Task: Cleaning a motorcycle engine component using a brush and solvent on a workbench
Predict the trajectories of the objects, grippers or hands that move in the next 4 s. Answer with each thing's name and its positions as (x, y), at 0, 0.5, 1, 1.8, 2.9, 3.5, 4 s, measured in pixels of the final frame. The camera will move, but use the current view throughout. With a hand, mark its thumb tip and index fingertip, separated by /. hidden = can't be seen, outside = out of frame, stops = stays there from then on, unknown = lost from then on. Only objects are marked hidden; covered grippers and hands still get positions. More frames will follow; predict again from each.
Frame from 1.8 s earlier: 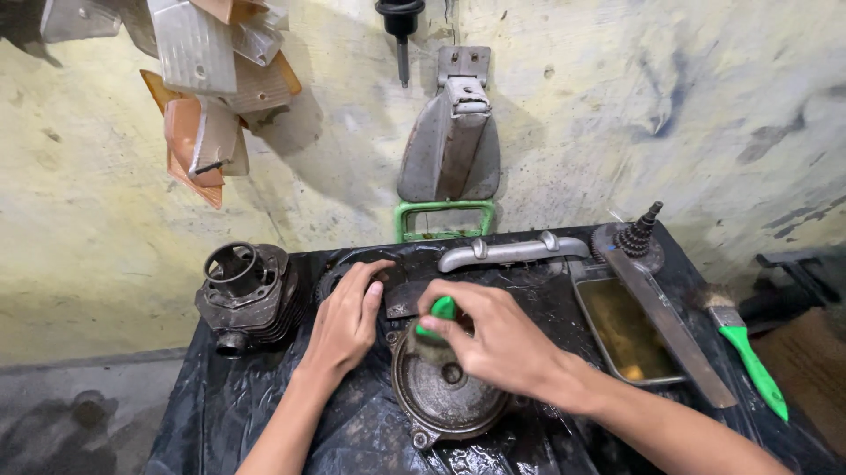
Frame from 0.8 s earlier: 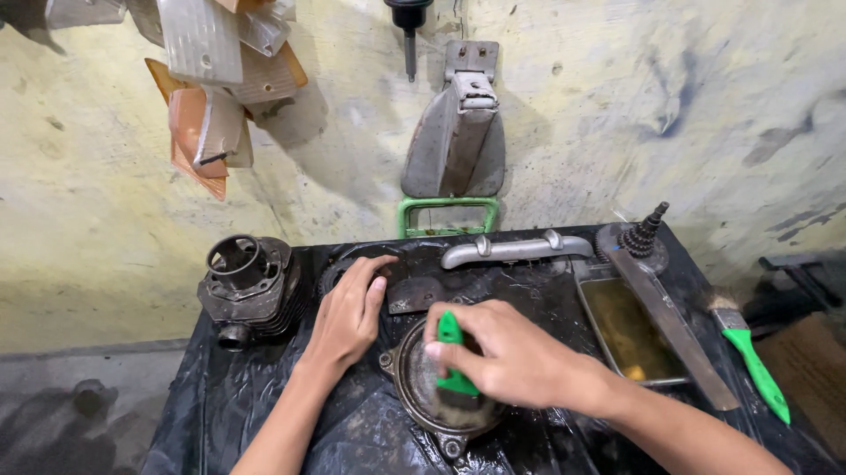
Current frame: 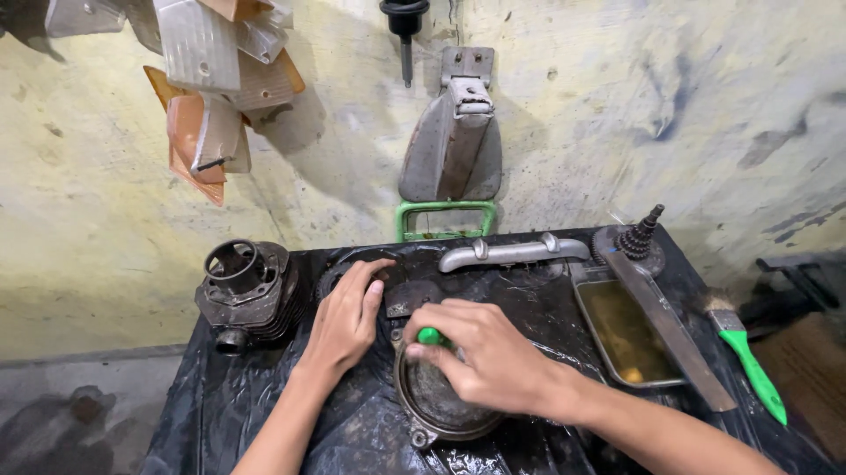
green-handled scrubbing brush: (431, 342) (427, 349) (430, 339) (457, 365) (461, 317) (438, 326) (440, 331)
right hand: (407, 349)/(412, 347) (411, 352)/(416, 358) (418, 342)/(423, 351) (435, 371)/(452, 376) (454, 327)/(460, 331) (429, 331)/(434, 336) (424, 337)/(432, 340)

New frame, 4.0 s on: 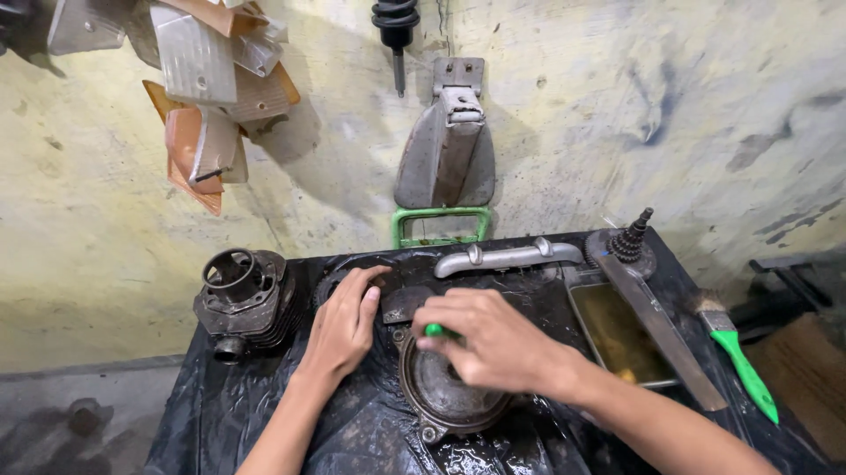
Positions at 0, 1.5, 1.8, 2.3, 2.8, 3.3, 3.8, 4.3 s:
green-handled scrubbing brush: (435, 335) (431, 339) (457, 309) (443, 317) (437, 326) (430, 342) (432, 357) (446, 363)
right hand: (419, 341)/(427, 344) (416, 349)/(414, 349) (446, 321)/(434, 317) (430, 326)/(417, 317) (421, 337)/(411, 331) (414, 343)/(419, 348) (412, 368)/(427, 369) (424, 365)/(433, 373)

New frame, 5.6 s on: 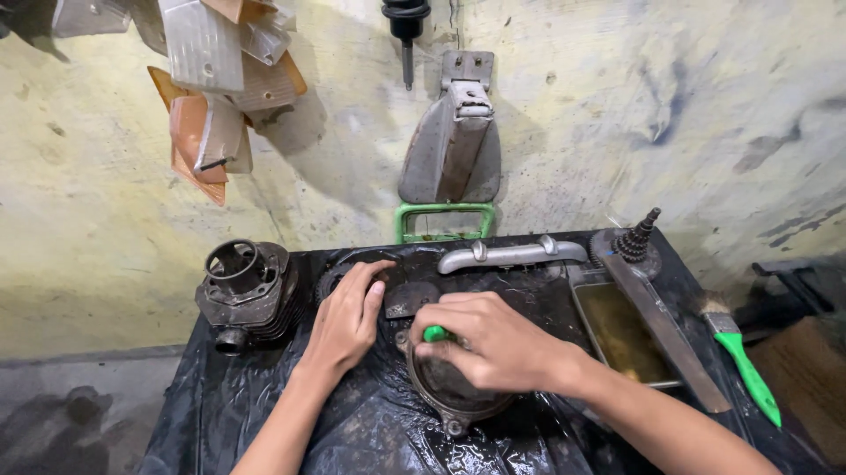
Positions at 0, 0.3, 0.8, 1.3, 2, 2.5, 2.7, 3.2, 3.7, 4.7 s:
green-handled scrubbing brush: (435, 339) (463, 306) (458, 304) (464, 302) (439, 330) (436, 337) (468, 358) (471, 348) (471, 314) (459, 297)
right hand: (414, 351)/(419, 353) (449, 319)/(449, 321) (443, 310)/(439, 319) (449, 311)/(447, 315) (421, 340)/(422, 347) (416, 347)/(421, 351) (443, 353)/(457, 372) (446, 333)/(448, 350) (457, 315)/(460, 324) (446, 303)/(440, 311)

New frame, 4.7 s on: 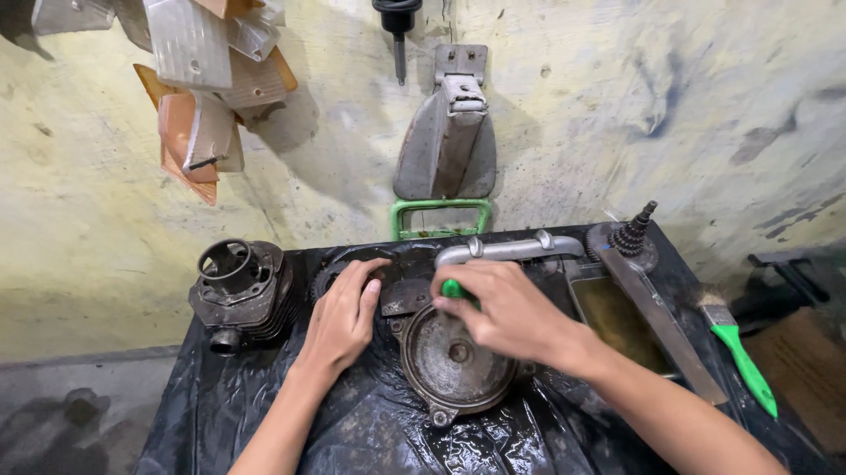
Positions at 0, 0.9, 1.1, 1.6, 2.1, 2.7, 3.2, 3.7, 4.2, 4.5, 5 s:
green-handled scrubbing brush: (453, 294) (459, 289) (433, 331) (431, 329) (434, 324) (439, 346) (440, 324) (463, 341) (461, 289) (476, 323) (457, 294)
right hand: (440, 300)/(435, 308) (447, 296)/(444, 305) (414, 340)/(419, 344) (411, 338)/(414, 339) (413, 336)/(414, 337) (418, 355)/(434, 362) (425, 333)/(421, 336) (440, 338)/(444, 350) (449, 295)/(447, 307) (455, 316)/(459, 329) (444, 298)/(444, 305)

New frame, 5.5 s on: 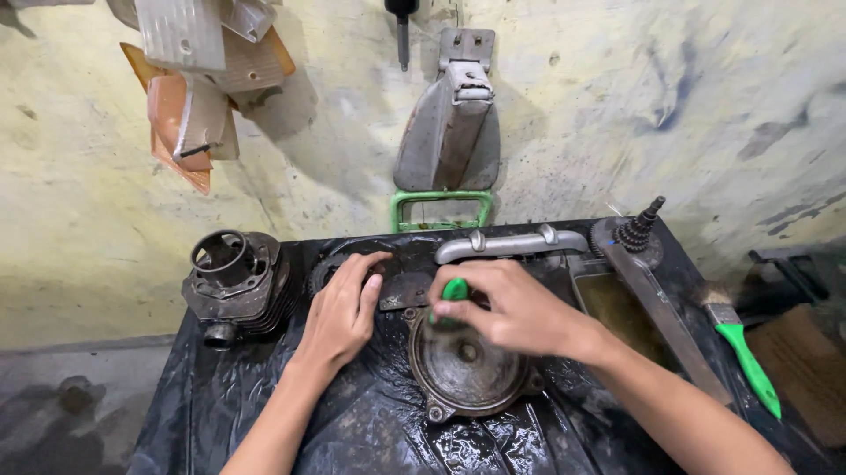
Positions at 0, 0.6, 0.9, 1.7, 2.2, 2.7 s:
green-handled scrubbing brush: (451, 303) (472, 348) (450, 308) (450, 301) (442, 328) (462, 348)
right hand: (432, 306)/(428, 309) (445, 342)/(449, 360) (433, 309)/(421, 314) (433, 306)/(422, 303) (422, 335)/(422, 339) (431, 348)/(438, 359)

